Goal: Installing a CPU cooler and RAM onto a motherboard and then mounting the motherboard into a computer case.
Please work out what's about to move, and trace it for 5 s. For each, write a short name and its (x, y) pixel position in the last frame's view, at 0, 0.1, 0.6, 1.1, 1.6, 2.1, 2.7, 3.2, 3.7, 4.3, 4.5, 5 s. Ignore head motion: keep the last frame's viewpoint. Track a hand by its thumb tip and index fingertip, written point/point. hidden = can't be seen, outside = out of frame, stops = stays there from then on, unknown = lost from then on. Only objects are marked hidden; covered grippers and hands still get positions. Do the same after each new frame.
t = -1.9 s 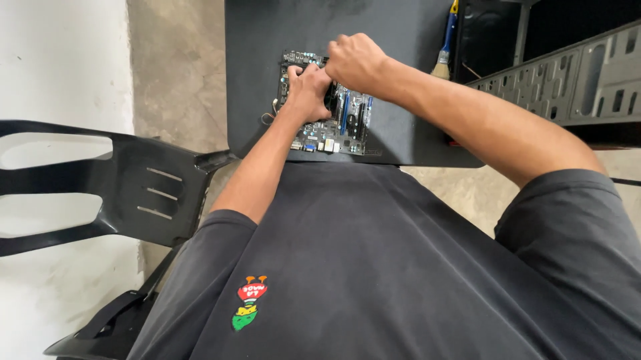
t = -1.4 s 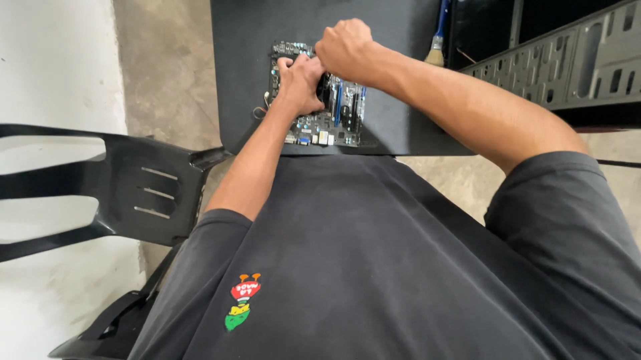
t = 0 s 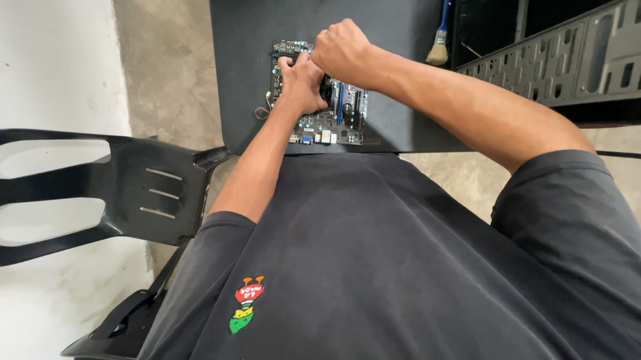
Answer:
yellow-handled screwdriver: hidden hidden hidden hidden (379, 22) (411, 137) (393, 48) (349, 71) (354, 79) (345, 79) (342, 78) (355, 81)
left hand: (322, 106)/(318, 89) (322, 105)/(320, 87) (325, 105)/(320, 86) (325, 106)/(320, 84) (322, 93)/(339, 44) outside (371, 49)/(366, 41) (312, 102)/(321, 71) (324, 94)/(332, 79) (332, 88)/(334, 82) stops
right hand: (332, 57)/(333, 65) (329, 59)/(333, 65) (330, 64)/(324, 58) (334, 60)/(338, 69) (380, 48)/(389, 45) (407, 146)/(409, 149) (374, 56)/(376, 53) (340, 89)/(345, 91) (344, 97)/(347, 102) (334, 94)/(339, 101) (335, 94)/(340, 100) (349, 96)/(352, 93)

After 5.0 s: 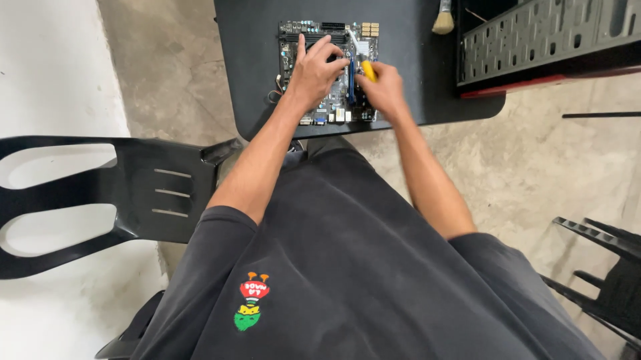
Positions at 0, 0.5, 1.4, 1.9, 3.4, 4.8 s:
yellow-handled screwdriver: (364, 62) (370, 80) (367, 74) (363, 73) (347, 63) (347, 63)
left hand: (342, 72)/(346, 66) (345, 71)/(349, 67) (345, 70)/(351, 72) (346, 70)/(353, 72) (349, 75)/(350, 51) (354, 74)/(359, 37)
right hand: (358, 77)/(360, 75) (371, 82)/(368, 77) (371, 74)/(368, 67) (371, 73)/(367, 70) (348, 61)/(343, 53) (347, 65)/(352, 48)

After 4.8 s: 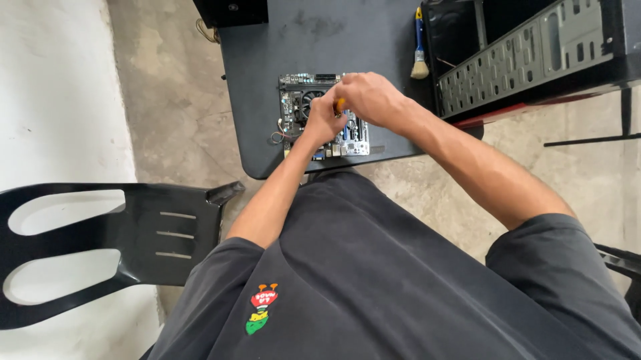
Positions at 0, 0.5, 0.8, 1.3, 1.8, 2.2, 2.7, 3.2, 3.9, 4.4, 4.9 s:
yellow-handled screwdriver: (340, 104) (346, 99) (340, 109) (347, 101) (344, 100) (338, 105) (330, 103) (350, 93) (370, 82) (370, 119) (373, 107)
left hand: (346, 113)/(348, 83) (352, 107)/(348, 84) (356, 113)/(349, 86) (338, 110)/(344, 100) (344, 96)/(341, 70) (355, 114)/(348, 68) (343, 114)/(347, 72) (324, 122)/(325, 83) (322, 123)/(318, 83) (297, 103)/(285, 100) (293, 108)/(289, 105)
right hand: (339, 106)/(343, 92) (337, 102)/(350, 89) (336, 103)/(345, 89) (347, 99)/(347, 99) (334, 97)/(344, 94) (342, 99)/(355, 101) (335, 106)/(352, 100) (344, 102)/(352, 106) (392, 90)/(401, 87) (374, 125)/(383, 117) (329, 108)/(332, 105)

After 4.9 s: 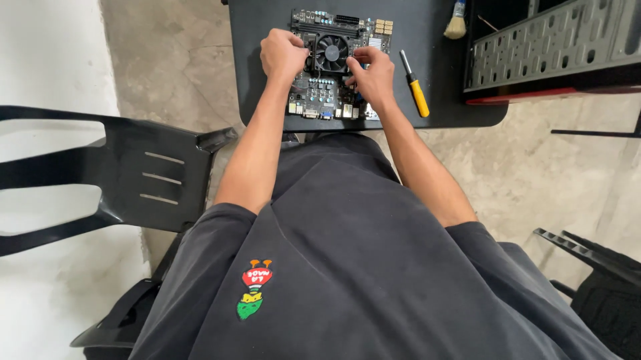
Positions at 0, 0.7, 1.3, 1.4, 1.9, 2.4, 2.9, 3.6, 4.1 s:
thin multicolored fan cable: (288, 79) (288, 79) (288, 79) (288, 79) (288, 79) (283, 81) (288, 76) (295, 35) (296, 35)
left hand: (305, 50)/(302, 45) (310, 46)/(302, 42) (310, 44)/(309, 46) (309, 45)/(310, 47) (282, 49)/(291, 43) (289, 92)/(286, 63) (286, 71)/(287, 65) (292, 30)/(301, 30) (292, 29)/(300, 31)
right hand: (350, 56)/(352, 52) (347, 76)/(351, 55) (352, 33)/(365, 48) (351, 32)/(357, 41) (365, 39)/(372, 60) (389, 139)/(383, 142) (389, 173)/(386, 177) (389, 187)/(388, 193) (389, 184)/(387, 188)

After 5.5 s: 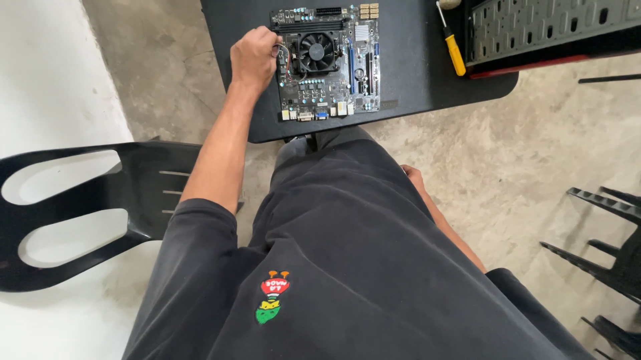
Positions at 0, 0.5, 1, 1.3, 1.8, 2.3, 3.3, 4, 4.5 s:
left hand: (270, 40)/(274, 47) (257, 42)/(278, 40) (285, 49)/(283, 53) (295, 74)/(284, 56) (295, 77)/(291, 68) (262, 59)/(269, 60) (236, 16)/(199, 2) (235, 7)/outside (238, 22)/(203, 10)
right hand: (393, 166)/(391, 171) (396, 157)/(393, 163) (395, 88)/(391, 85) (378, 98)/(377, 90) (380, 89)/(382, 70) (371, 68)/(382, 50) outside unknown

